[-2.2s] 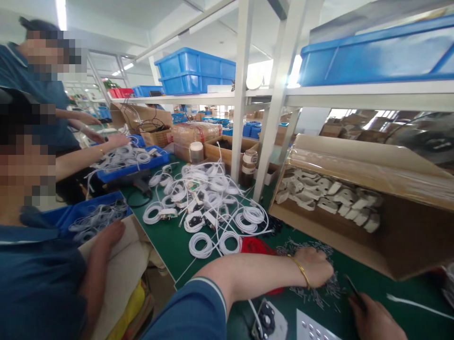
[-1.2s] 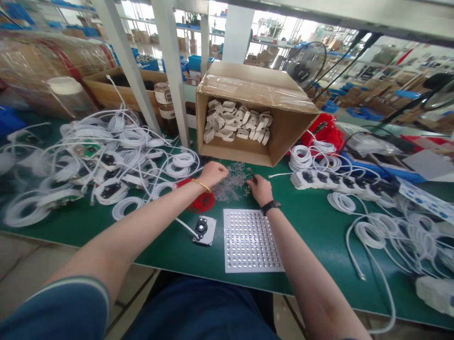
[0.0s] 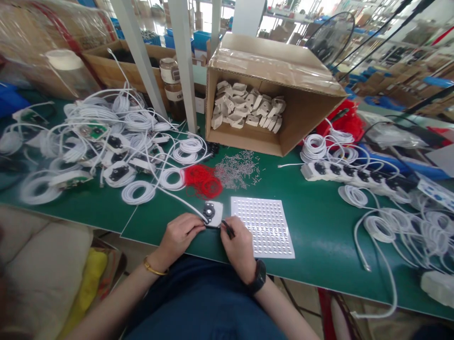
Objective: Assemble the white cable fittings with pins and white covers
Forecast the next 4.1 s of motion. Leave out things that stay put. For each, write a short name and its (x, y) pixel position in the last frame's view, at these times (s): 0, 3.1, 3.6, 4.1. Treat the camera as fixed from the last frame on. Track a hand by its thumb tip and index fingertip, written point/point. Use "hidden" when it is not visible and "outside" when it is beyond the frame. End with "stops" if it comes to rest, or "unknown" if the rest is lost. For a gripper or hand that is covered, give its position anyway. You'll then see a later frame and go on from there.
white fitting with coiled cable: (212, 214) (202, 219) (208, 194) (324, 173)
right hand: (226, 226)/(222, 229) (205, 222)/(200, 208) (208, 203)/(215, 182) (296, 179)/(311, 166)

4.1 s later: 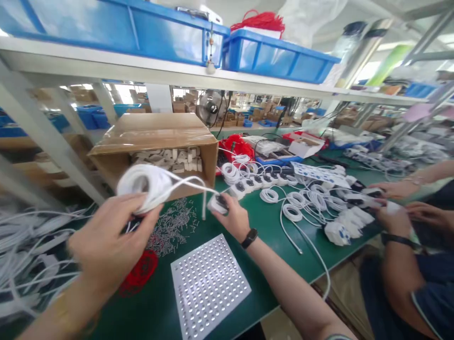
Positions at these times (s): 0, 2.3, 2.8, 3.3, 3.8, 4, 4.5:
left hand: (173, 204)/(170, 194) outside outside outside outside outside outside

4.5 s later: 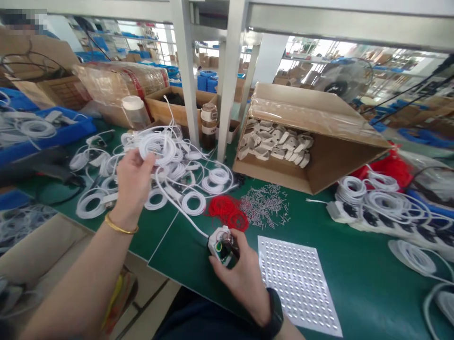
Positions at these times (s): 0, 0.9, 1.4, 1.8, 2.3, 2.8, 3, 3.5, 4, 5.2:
white fitting with green circuit board and coiled cable: (224, 247) (230, 259) (234, 257) (234, 257) (233, 258) (238, 258) (237, 259) (233, 249) (225, 253) (231, 255)
black tweezers: hidden (243, 246) (270, 223) (282, 212) (299, 196) (354, 239) (327, 221) (319, 223) (229, 255) (232, 229)
left hand: (156, 156)/(150, 146) (229, 271)/(228, 241) (234, 272)/(238, 245) (233, 271)/(237, 243) (233, 270)/(229, 240) (238, 270)/(240, 243) (237, 269)/(238, 241) (237, 264)/(227, 231) (232, 264)/(229, 237) (233, 272)/(221, 239)
right hand: (216, 258)/(226, 235) (234, 247)/(231, 247) (256, 222)/(253, 220) (237, 198)/(237, 199) (283, 198)/(284, 203) (339, 237)/(338, 239) (319, 232)/(323, 232) (312, 227)/(311, 229) (235, 258)/(228, 256) (230, 235)/(229, 236)

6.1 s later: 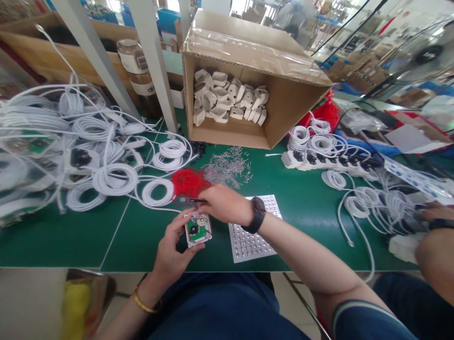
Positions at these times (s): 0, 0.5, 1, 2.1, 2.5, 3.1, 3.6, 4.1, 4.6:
white fitting with green circuit board and coiled cable: (198, 229) (197, 232) (199, 225) (201, 225) (203, 222) (199, 228) (205, 223) (213, 234) (208, 224)
black tweezers: (194, 200) (213, 225) (215, 227) (226, 167) (222, 224) (197, 232) (236, 227) (269, 223) (266, 224)
left hand: (200, 243)/(189, 220) (184, 223)/(189, 217) (196, 238)/(187, 210) (199, 237)/(189, 210) (203, 234)/(198, 209) (202, 237)/(200, 210) (207, 234)/(199, 211) (212, 246)/(213, 218) (211, 238)/(201, 212)
right hand: (199, 209)/(203, 210) (206, 226)/(202, 229) (204, 234)/(197, 222) (216, 173)/(213, 170) (213, 229)/(213, 226) (208, 230)/(202, 228) (238, 206)/(228, 211) (251, 219)/(251, 220) (248, 218)/(251, 221)

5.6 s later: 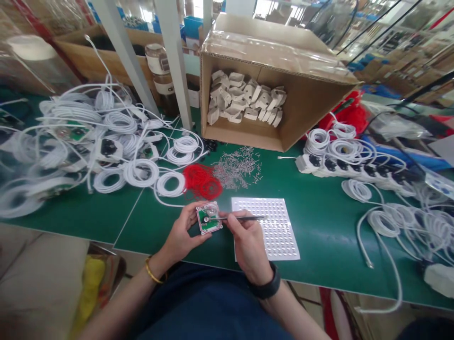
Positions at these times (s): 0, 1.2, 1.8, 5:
black tweezers: (240, 218) (239, 219) (239, 219) (329, 220)
left hand: (211, 234)/(204, 206) (210, 236)/(204, 206) (211, 235)/(204, 206) (215, 231)/(214, 211)
right hand: (229, 215)/(230, 217) (227, 216)/(227, 218) (227, 216)/(227, 217) (319, 218)/(316, 216)

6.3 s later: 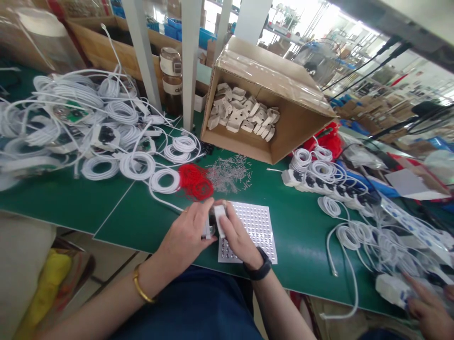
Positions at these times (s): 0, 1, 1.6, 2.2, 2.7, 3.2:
white fitting with green circuit board and coiled cable: (211, 222) (202, 219) (203, 216) stops
black tweezers: hidden (225, 235) (234, 199) (239, 178) (236, 190) (232, 206)
white plastic cover: (220, 220) (203, 219) stops
left hand: (213, 233)/(215, 202) (204, 206)/(203, 213) (219, 176)/(216, 179) (237, 173)/(235, 178) unknown
right hand: (220, 216)/(214, 204) (209, 226)/(209, 218) (229, 222)/(229, 212) (243, 188)/(243, 185) (253, 196)/(248, 194) (222, 209)/(220, 207)

